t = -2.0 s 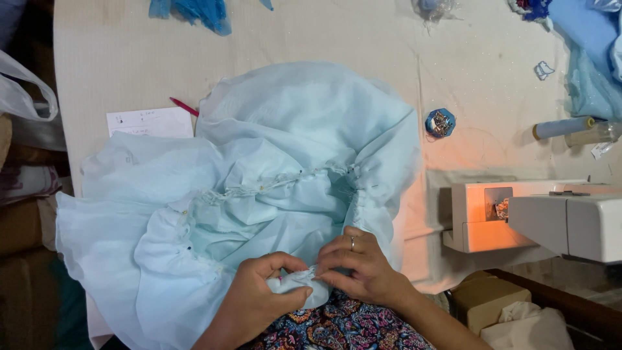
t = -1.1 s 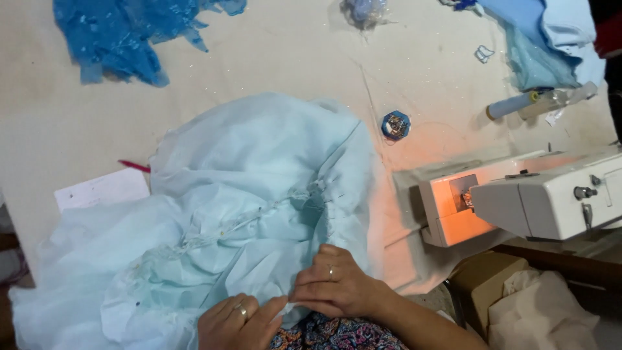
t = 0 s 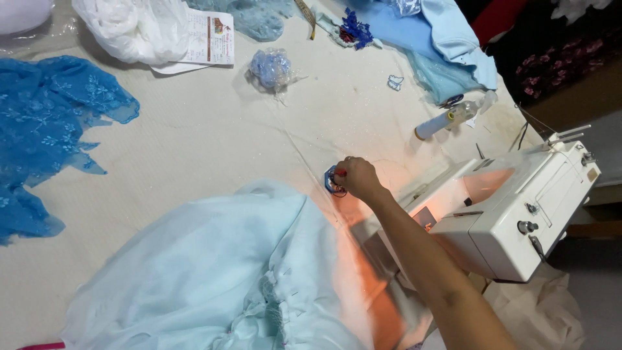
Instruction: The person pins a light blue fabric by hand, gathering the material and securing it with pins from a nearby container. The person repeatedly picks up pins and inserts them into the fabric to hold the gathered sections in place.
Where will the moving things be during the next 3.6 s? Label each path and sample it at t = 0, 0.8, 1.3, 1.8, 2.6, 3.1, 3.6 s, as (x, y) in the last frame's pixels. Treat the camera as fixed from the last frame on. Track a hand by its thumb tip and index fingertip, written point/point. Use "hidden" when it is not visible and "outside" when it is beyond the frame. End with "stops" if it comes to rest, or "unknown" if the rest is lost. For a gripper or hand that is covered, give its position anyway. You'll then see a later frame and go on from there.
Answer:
right hand: (337, 179)/(338, 176) outside outside outside outside outside outside

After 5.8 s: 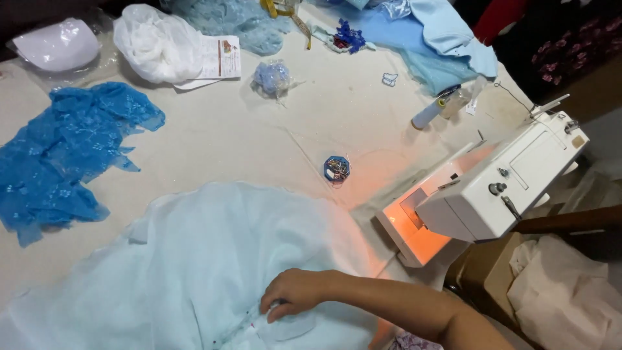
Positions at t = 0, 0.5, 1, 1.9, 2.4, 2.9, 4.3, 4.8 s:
light blue gathered fabric skirt: (209, 282) (186, 285) (186, 285) outside outside outside outside outside
right hand: (271, 321)/(266, 314) (344, 169)/(340, 167) (350, 165)/(341, 165) (336, 163)/(332, 159) outside/(220, 347) (227, 349)/(224, 345) outside outside

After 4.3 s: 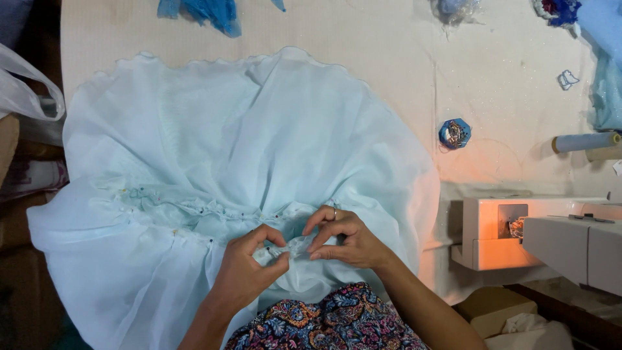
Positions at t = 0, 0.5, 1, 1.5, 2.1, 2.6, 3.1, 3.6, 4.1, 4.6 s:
right hand: (311, 257)/(311, 252) (312, 260)/(311, 253) (311, 261)/(309, 255) (310, 254)/(310, 249) (311, 247)/(309, 243) (311, 240)/(311, 236) (305, 245)/(304, 239) (300, 249)/(301, 243) (296, 250)/(293, 245) (286, 239)/(282, 238)

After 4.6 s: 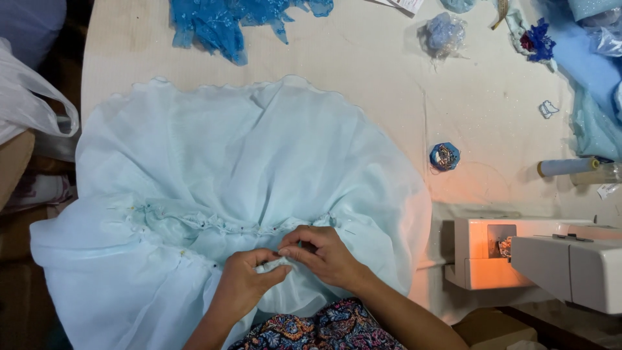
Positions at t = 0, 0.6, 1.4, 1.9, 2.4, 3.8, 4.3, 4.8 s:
light blue gathered fabric skirt: (241, 216) (239, 216) (254, 199) (260, 192) (260, 192) (232, 224) (240, 218) (237, 217)
left hand: (288, 265)/(288, 266) (290, 278)/(288, 270) unknown
right hand: (284, 250)/(280, 249) (281, 257)/(282, 259) (450, 156)/(449, 151) (436, 159)/(446, 165) (460, 154)/(458, 145) (351, 303)/(350, 295) (341, 288)/(333, 284) (284, 304)/(294, 295)

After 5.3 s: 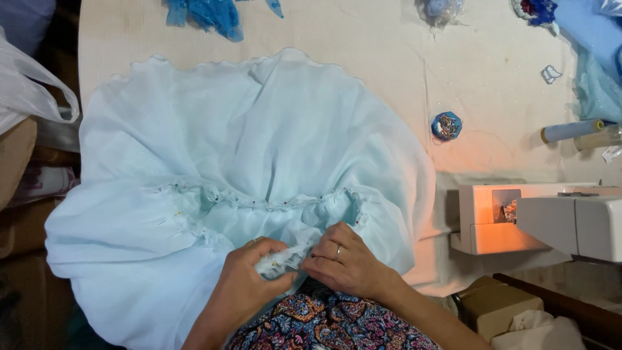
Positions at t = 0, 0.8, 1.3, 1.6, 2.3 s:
left hand: (293, 273)/(291, 254) (281, 258)/(291, 260) (283, 266)/(291, 260) (286, 277)/(292, 261) (282, 277)/(288, 263)

